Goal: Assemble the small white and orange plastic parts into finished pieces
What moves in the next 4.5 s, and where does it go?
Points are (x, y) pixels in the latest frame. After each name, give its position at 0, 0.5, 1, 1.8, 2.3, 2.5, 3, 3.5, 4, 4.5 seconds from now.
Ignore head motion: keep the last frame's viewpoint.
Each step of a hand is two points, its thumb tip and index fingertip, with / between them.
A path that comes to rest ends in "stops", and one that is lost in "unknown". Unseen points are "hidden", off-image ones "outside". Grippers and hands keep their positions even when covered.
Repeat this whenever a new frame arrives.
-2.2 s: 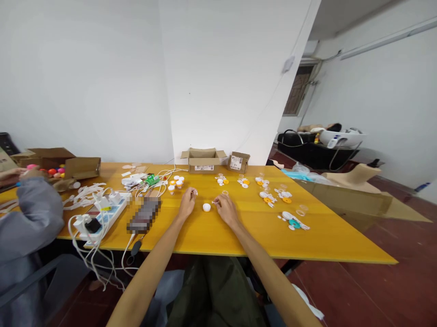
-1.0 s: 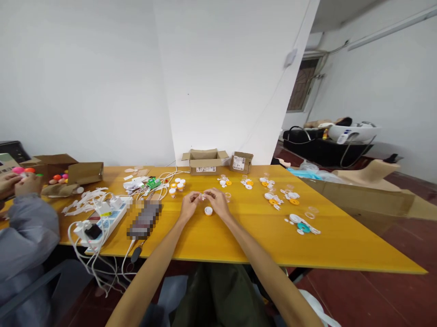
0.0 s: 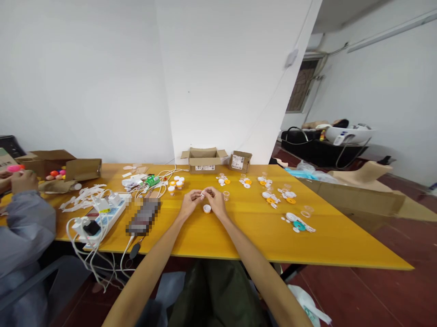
left hand: (206, 197)/(203, 194) (204, 197)/(201, 195) (202, 196)/(201, 195) (203, 196)/(201, 196) (204, 196)/(201, 196) (205, 196)/(201, 196) (205, 196)/(201, 197) (205, 195)/(201, 197) (200, 191)/(194, 196) (199, 193)/(193, 193)
right hand: (202, 192)/(202, 194) (202, 193)/(201, 193) (202, 194)/(204, 195) (201, 195)/(203, 196) (200, 196)/(202, 196) (200, 196)/(202, 196) (202, 195)/(202, 195) (202, 195)/(200, 194) (216, 195)/(217, 198) (216, 202)/(212, 203)

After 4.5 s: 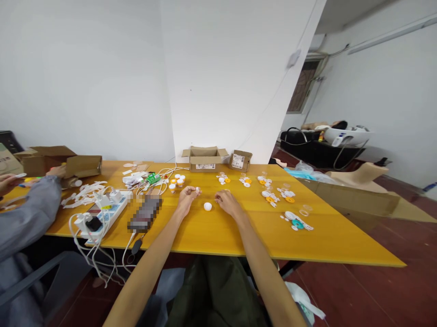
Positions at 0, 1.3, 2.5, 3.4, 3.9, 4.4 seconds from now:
small white plastic insert: (217, 200) (207, 193) hidden hidden hidden hidden
left hand: (200, 190)/(194, 191) (205, 194)/(201, 192) stops
right hand: (216, 200)/(212, 201) (207, 193)/(203, 195) stops

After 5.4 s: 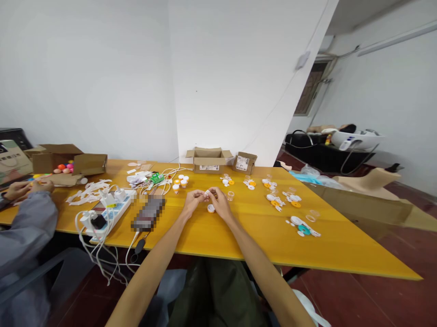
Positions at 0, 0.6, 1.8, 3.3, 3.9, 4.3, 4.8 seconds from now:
left hand: (210, 195)/(206, 196) (209, 195)/(206, 196) (208, 195)/(206, 196) (212, 207)/(210, 201) stops
right hand: (208, 193)/(207, 193) (207, 193)/(206, 194) (207, 193)/(205, 196) (208, 199)/(205, 201) stops

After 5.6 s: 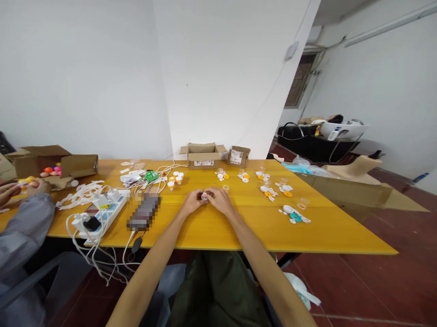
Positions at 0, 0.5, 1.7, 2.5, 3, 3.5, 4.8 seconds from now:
white round plastic shell: (204, 197) (201, 190) (199, 192) (200, 193) (201, 193) (203, 194) (200, 189)
left hand: (208, 202)/(206, 197) (206, 193)/(203, 185) (206, 195)/(201, 189) (206, 197)/(203, 191) (207, 197)/(204, 192) (206, 197)/(206, 193) (206, 193)/(202, 188)
right hand: (203, 194)/(202, 196) (202, 190)/(203, 192) (202, 190)/(202, 192) (203, 187)/(206, 195) (203, 187)/(203, 193) (204, 185)/(205, 197) (218, 193)/(218, 188)

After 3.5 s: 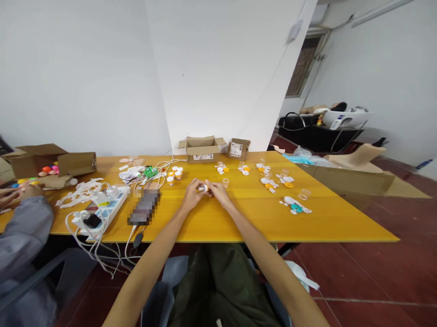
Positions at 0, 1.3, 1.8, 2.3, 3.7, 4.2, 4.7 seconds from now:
clear plastic cap: (226, 183) (223, 183) (210, 182) (205, 185) stops
right hand: (203, 179)/(205, 191) (218, 186)/(217, 181) (206, 184)/(207, 180) (206, 184)/(203, 182) (205, 183)/(207, 189) stops

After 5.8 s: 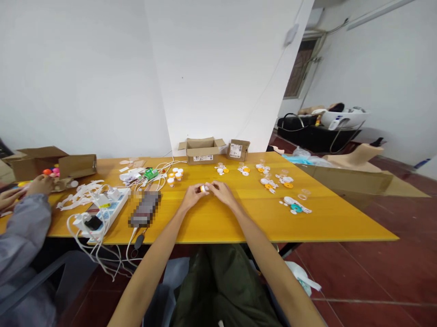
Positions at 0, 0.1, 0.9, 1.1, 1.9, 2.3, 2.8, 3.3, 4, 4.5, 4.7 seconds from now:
white round plastic shell: (203, 188) (203, 189) (203, 189) (203, 189) (204, 190) (203, 189) (203, 190) (204, 189) (202, 185) (199, 184) (186, 180)
clear plastic cap: (206, 188) (207, 189) (207, 189) (206, 188) (208, 189) (207, 188) (208, 189) (209, 188) (206, 186) (203, 184) (188, 182)
left hand: (210, 194)/(209, 188) (210, 194)/(209, 187) (210, 195)/(209, 188) (210, 195)/(209, 188) (209, 195)/(209, 188) (210, 195)/(209, 189) (210, 195)/(208, 187) (210, 192)/(208, 186) (205, 186)/(203, 183) (202, 185)/(199, 184) (186, 181)/(186, 178)

